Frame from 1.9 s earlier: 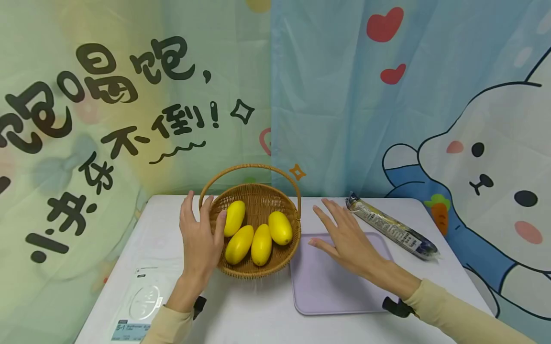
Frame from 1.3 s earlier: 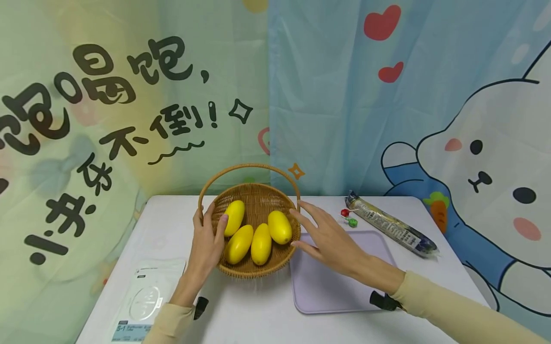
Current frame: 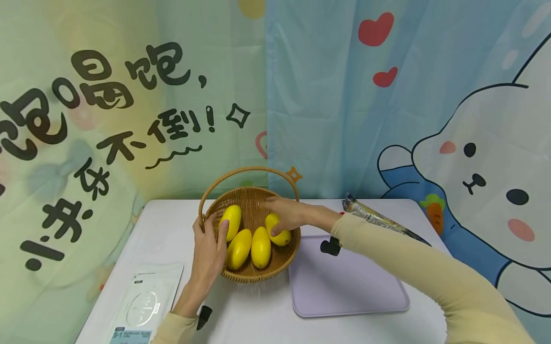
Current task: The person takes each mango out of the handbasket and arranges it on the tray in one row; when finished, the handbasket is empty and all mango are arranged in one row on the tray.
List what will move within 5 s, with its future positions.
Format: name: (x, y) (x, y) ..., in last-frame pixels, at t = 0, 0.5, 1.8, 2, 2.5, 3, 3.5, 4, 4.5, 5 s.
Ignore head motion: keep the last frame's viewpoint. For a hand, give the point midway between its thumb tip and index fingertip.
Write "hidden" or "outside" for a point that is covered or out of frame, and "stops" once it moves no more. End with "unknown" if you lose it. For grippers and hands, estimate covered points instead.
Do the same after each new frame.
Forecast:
yellow mango: (277, 229) (277, 231) (279, 227) (293, 224) (324, 227) (311, 261) (306, 267) stops
right hand: (271, 218) (274, 228) (281, 232) (295, 231) (324, 232) (312, 260) (308, 265) (311, 259) (304, 226) (268, 221)

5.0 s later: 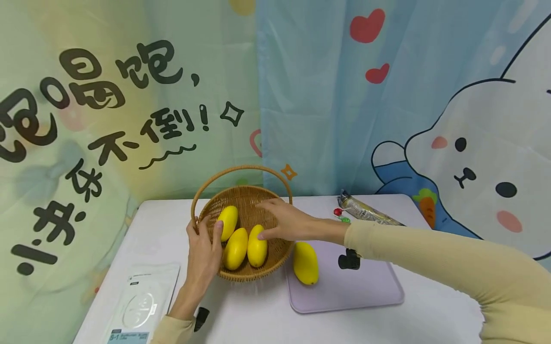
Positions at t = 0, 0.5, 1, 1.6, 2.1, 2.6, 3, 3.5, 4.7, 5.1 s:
yellow mango: (257, 246) (257, 246) (257, 247) (256, 246) (266, 235) (283, 230) (318, 226) (335, 239) (328, 258) (332, 258)
right hand: (264, 219) (258, 230) (257, 240) (257, 240) (265, 229) (284, 227) (317, 224) (335, 237) (331, 254) (332, 256)

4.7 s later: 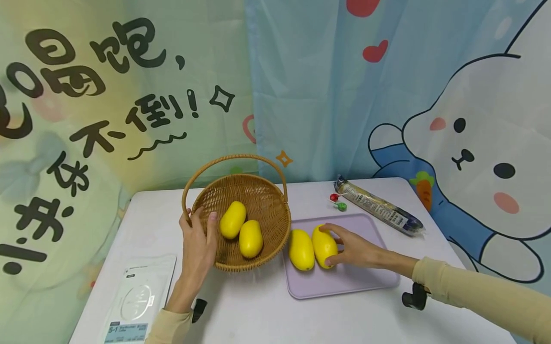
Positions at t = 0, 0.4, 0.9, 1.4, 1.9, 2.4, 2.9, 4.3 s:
right hand: (327, 242) (329, 244) (327, 245) (328, 247) (328, 244) (318, 209) (266, 210) (249, 236)

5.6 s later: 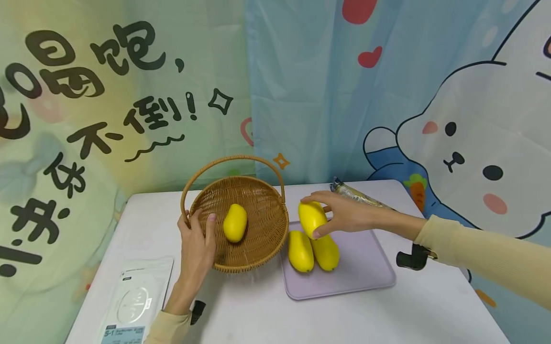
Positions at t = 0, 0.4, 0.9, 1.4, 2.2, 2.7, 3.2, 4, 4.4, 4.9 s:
yellow mango: (313, 219) (344, 211) (352, 235) (349, 241) (348, 241) (347, 251) stops
right hand: (313, 215) (344, 210) (350, 232) (347, 241) (346, 237) (333, 207) (265, 206) (239, 218) (238, 223) (235, 226)

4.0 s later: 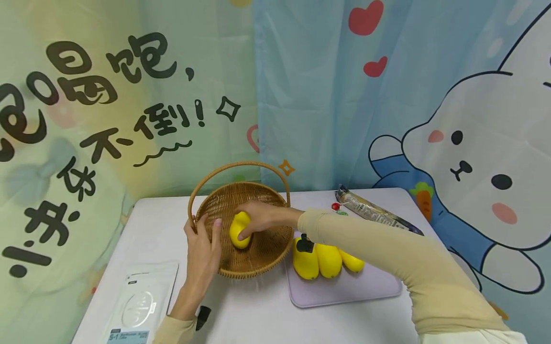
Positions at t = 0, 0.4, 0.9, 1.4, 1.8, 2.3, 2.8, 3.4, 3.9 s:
yellow mango: (240, 230) (239, 230) (236, 233) (236, 234) (237, 231) (244, 229) (279, 227) (348, 214) (380, 223)
right hand: (244, 223) (243, 228) (240, 231) (240, 231) (240, 229) (246, 230) (282, 230) (350, 218) (381, 226)

